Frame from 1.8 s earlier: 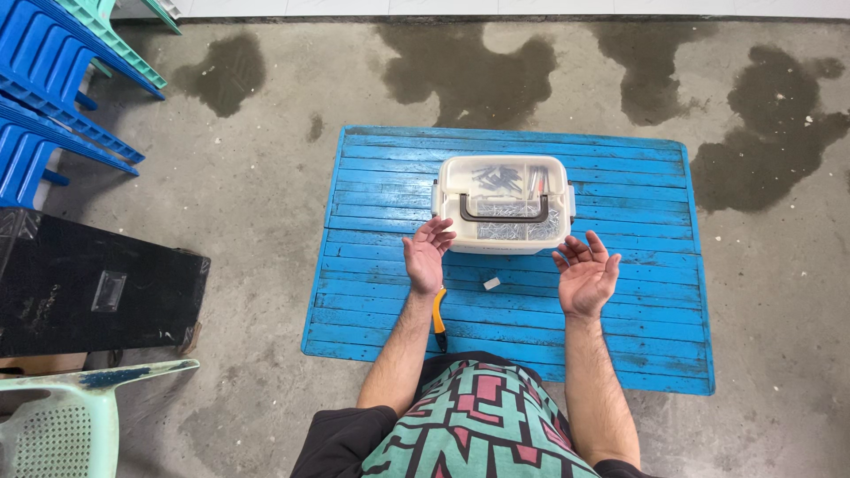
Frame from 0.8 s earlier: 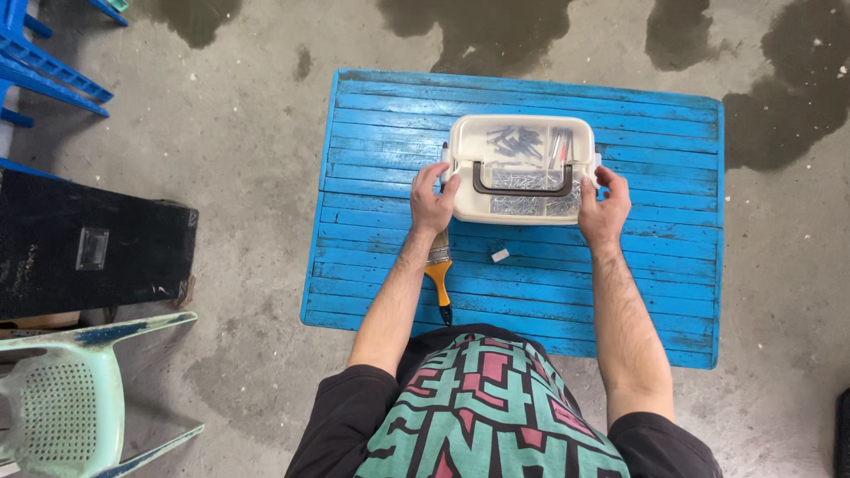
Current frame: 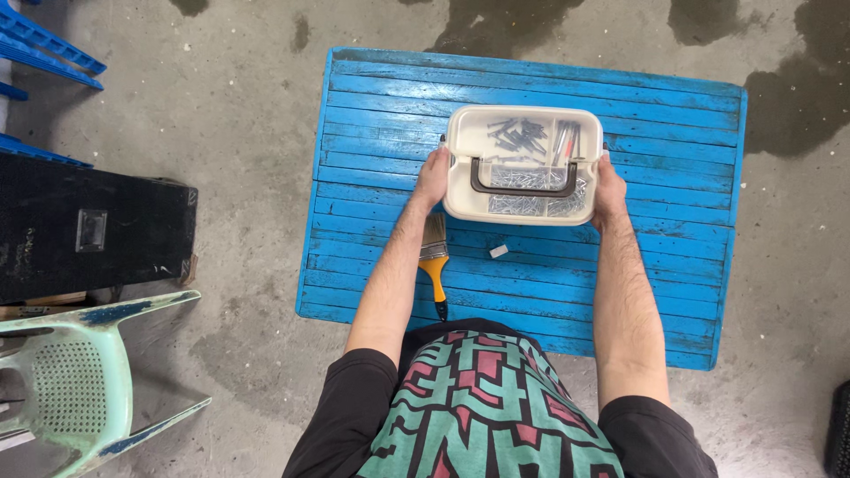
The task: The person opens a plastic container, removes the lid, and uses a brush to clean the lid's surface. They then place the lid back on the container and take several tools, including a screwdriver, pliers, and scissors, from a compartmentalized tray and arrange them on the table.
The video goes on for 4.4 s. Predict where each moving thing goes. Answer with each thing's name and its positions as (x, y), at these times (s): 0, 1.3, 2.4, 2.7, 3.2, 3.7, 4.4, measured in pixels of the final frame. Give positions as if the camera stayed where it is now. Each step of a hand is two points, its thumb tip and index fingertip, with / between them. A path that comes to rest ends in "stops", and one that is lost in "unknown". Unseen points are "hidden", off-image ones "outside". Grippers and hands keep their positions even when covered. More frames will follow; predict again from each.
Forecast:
clear plastic lid with dark handle: (523, 165) (514, 167) (545, 153) (511, 180) (425, 239) (391, 239) (393, 237)
white plastic container with tray of nails: (523, 169) (523, 169) (523, 169) (523, 169) (523, 169) (566, 215) (594, 213)
left hand: (446, 140)/(455, 140) (443, 145)/(456, 152) (445, 118)/(439, 134) (414, 130)/(412, 136) (358, 243)/(335, 243) (324, 268)/(303, 271) (331, 268)/(311, 273)
right hand: (605, 156)/(587, 157) (596, 167)/(611, 185) (666, 155)/(664, 172) (593, 216)/(624, 236) (547, 229)/(561, 229) (520, 223)/(496, 223) (541, 218)/(531, 209)

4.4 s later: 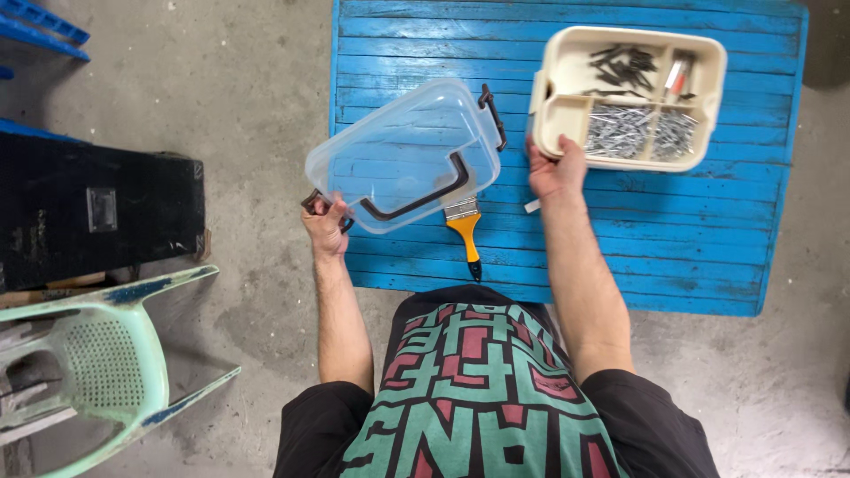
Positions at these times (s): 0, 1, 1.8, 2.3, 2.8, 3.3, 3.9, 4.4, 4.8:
clear plastic lid with dark handle: (404, 155) (399, 135) (402, 176) (418, 174) (430, 166) (441, 166) (426, 180) (428, 182) (420, 178)
white plastic container with tray of nails: (630, 100) (580, 112) stops
yellow-handled paintbrush: (465, 224) (445, 214) (417, 222) (381, 299) (489, 203) (398, 270) (329, 252) (279, 263) (258, 307)
left hand: (343, 202)/(323, 210) (347, 191)/(331, 208) (368, 203)/(343, 219) (380, 199)/(361, 204) (398, 201)/(383, 222) (402, 203)/(391, 220) (383, 217)/(376, 229) (380, 210)/(363, 226) (366, 205)/(361, 218)
right hand: (563, 131)/(551, 124) (488, 235)/(469, 223) (506, 206)/(514, 194) (479, 241)/(476, 230) (513, 180)/(515, 165) (484, 234)/(488, 219) (465, 245)/(471, 230) (448, 264)/(446, 251) (429, 283)/(427, 271)

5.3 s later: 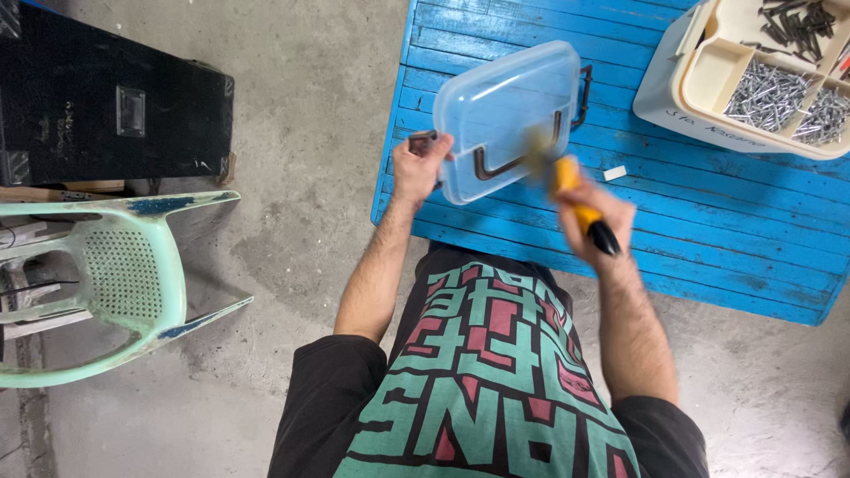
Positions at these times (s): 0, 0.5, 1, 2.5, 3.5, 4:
clear plastic lid with dark handle: (509, 121) (498, 124) (499, 121) (497, 122) (472, 143) (474, 150)
yellow-handled paintbrush: (568, 181) (616, 174) (618, 174) (526, 209) (620, 165) (608, 182)
left hand: (450, 139)/(447, 144) (433, 133)/(431, 137) (435, 133)/(432, 135) (434, 131)/(430, 141) (399, 138)/(398, 139) (402, 139)/(398, 140)
right hand: (557, 207)/(562, 199) (596, 179)/(602, 174) (591, 178)/(595, 175) (527, 231)/(523, 217) (604, 170)/(612, 165) (609, 183)/(626, 177)

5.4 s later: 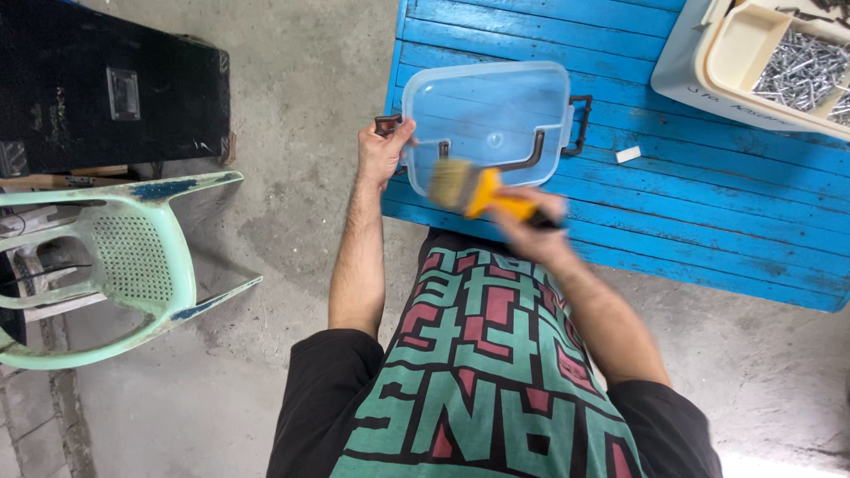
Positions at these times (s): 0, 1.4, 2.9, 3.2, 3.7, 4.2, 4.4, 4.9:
clear plastic lid with dark handle: (486, 127) (511, 122) (516, 127) (509, 112) (530, 96) (529, 101) (527, 102) (526, 93)
yellow-handled paintbrush: (487, 194) (496, 180) (618, 88) (648, 86) (498, 203) (489, 215) (550, 125) (506, 177)
left hand: (412, 123)/(407, 125) (428, 143)/(431, 130) (438, 118)/(447, 115) (429, 110)/(439, 108) (450, 101)/(463, 103) (455, 101)/(465, 105) (452, 100)/(464, 105) (448, 90)/(465, 104)
right hand: (492, 213)/(500, 199) (507, 209)/(510, 196) (630, 109)/(631, 96) (646, 102)/(656, 86) (497, 215)/(509, 195) (493, 228)/(504, 212) (545, 156)/(572, 143) (509, 195)/(522, 180)

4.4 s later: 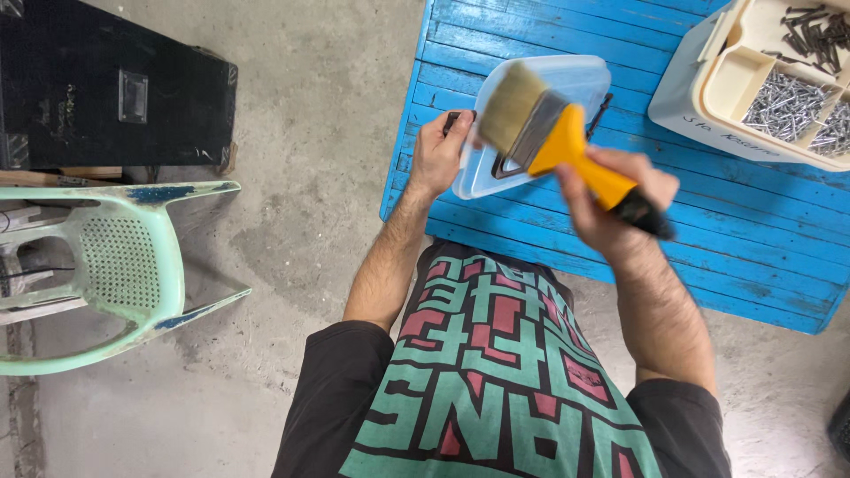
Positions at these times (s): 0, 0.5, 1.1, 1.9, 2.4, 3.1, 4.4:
clear plastic lid with dark handle: (538, 122) (538, 113) (521, 127) (493, 129) (493, 142) (484, 135) (488, 135)
yellow-handled paintbrush: (566, 143) (519, 191) (511, 227) (590, 199) (602, 193) (613, 161) (609, 179)
left hand: (467, 115)/(476, 121) (463, 105)/(478, 120) (442, 109)/(452, 122) (404, 115)/(419, 128) (407, 125)/(418, 135) (426, 132)/(405, 115) (429, 133)/(407, 115)
right hand: (559, 173)/(587, 161) (521, 208)/(535, 194) (516, 252)/(524, 241) (582, 213)/(593, 207) (597, 198)/(609, 192) (612, 182)/(625, 174) (604, 201)/(603, 193)

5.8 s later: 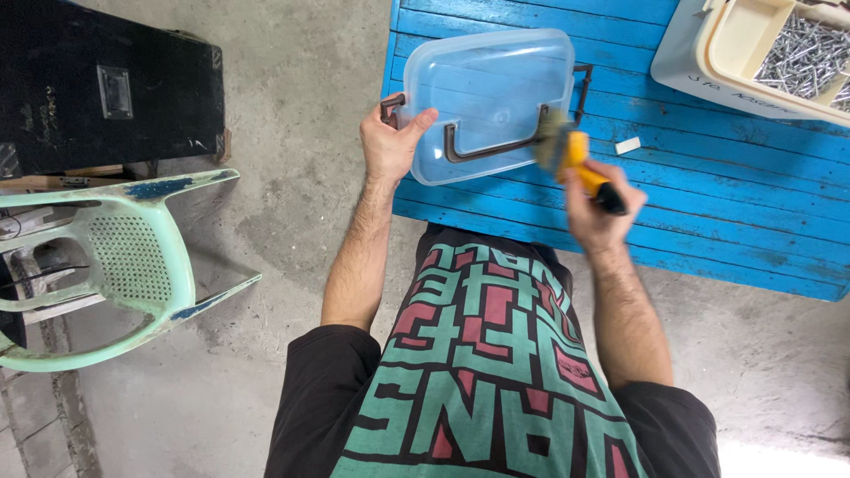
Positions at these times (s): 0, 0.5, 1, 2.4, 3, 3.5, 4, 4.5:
clear plastic lid with dark handle: (490, 105) (487, 107) (489, 104) (484, 88) (493, 89) (509, 96) (509, 96) (519, 95)
yellow-handled paintbrush: (576, 155) (599, 142) (577, 135) (596, 152) (705, 173) (571, 159) (567, 122) (518, 146)
left hand: (434, 111)/(410, 99) (435, 115)/(411, 104) (425, 112)/(410, 102) (400, 91)/(411, 92) (476, 172)/(479, 155) (450, 181)/(427, 154) (440, 142)/(432, 139) (445, 117)/(441, 95)
right hand: (567, 169)/(581, 161) (595, 149)/(608, 142) (582, 143)/(599, 135) (595, 162)/(606, 156) (726, 193)/(745, 186) (579, 171)/(589, 152) (571, 137)/(580, 124) (531, 159)/(541, 143)

